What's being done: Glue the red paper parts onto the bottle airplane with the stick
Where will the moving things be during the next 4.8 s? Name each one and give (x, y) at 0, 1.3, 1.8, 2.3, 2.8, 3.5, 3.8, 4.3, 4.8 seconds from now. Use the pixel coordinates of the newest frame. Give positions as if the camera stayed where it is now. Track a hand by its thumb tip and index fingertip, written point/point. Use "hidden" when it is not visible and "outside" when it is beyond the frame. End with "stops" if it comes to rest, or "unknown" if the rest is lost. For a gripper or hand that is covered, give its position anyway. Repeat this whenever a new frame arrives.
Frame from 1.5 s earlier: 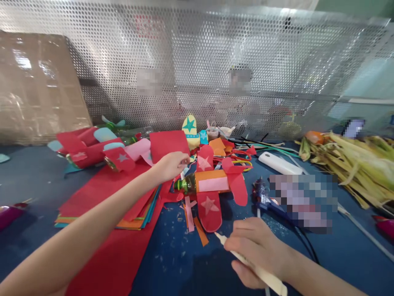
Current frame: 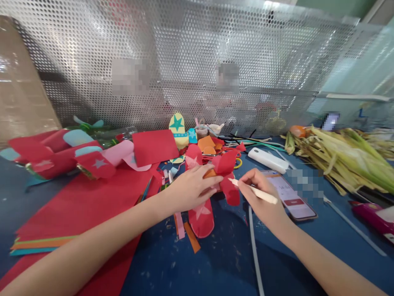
cream marker pen: (254, 191) (245, 190) (249, 189) (253, 187) (251, 192) (247, 194) (248, 191) (249, 188) (252, 190)
right hand: (239, 181)/(243, 188) (231, 185)/(234, 188) (236, 182)/(239, 186) (241, 180)/(245, 187) (238, 183)/(244, 191) (234, 186)/(240, 194) (235, 183)/(239, 189) (236, 181)/(238, 185) (239, 182)/(244, 189)

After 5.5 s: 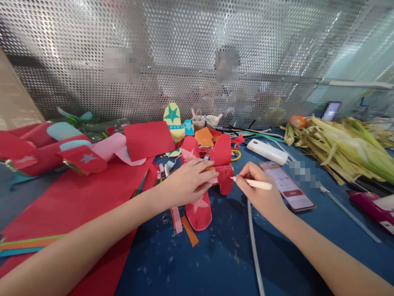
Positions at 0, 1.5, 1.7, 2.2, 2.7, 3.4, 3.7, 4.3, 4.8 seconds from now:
right hand: (238, 176)/(245, 183) (240, 168)/(242, 173) (238, 171)/(242, 175) (237, 172)/(242, 177) stops

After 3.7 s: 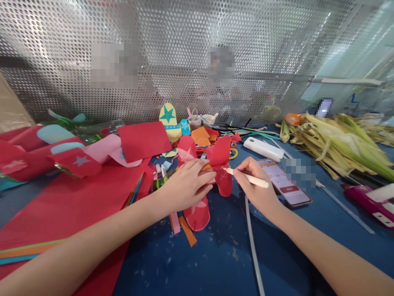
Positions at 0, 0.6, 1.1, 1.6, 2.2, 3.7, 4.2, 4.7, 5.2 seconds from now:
cream marker pen: (247, 177) (247, 177) (247, 177) (243, 181) (240, 179) stops
right hand: (235, 171)/(240, 176) (235, 170)/(240, 176) (234, 170)/(240, 176) (230, 172)/(234, 181) stops

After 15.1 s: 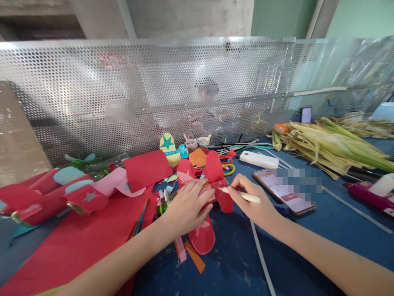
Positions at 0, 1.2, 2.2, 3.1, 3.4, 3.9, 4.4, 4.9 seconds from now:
cream marker pen: (241, 194) (240, 194) (241, 195) (241, 193) (241, 194) (248, 188) (244, 194) (242, 192)
right hand: (229, 187)/(236, 195) (230, 188)/(237, 195) (230, 187)/(238, 194) (230, 186)/(237, 194) (230, 187)/(237, 194) (236, 180)/(237, 185) (229, 186)/(238, 192) (228, 186)/(237, 192)

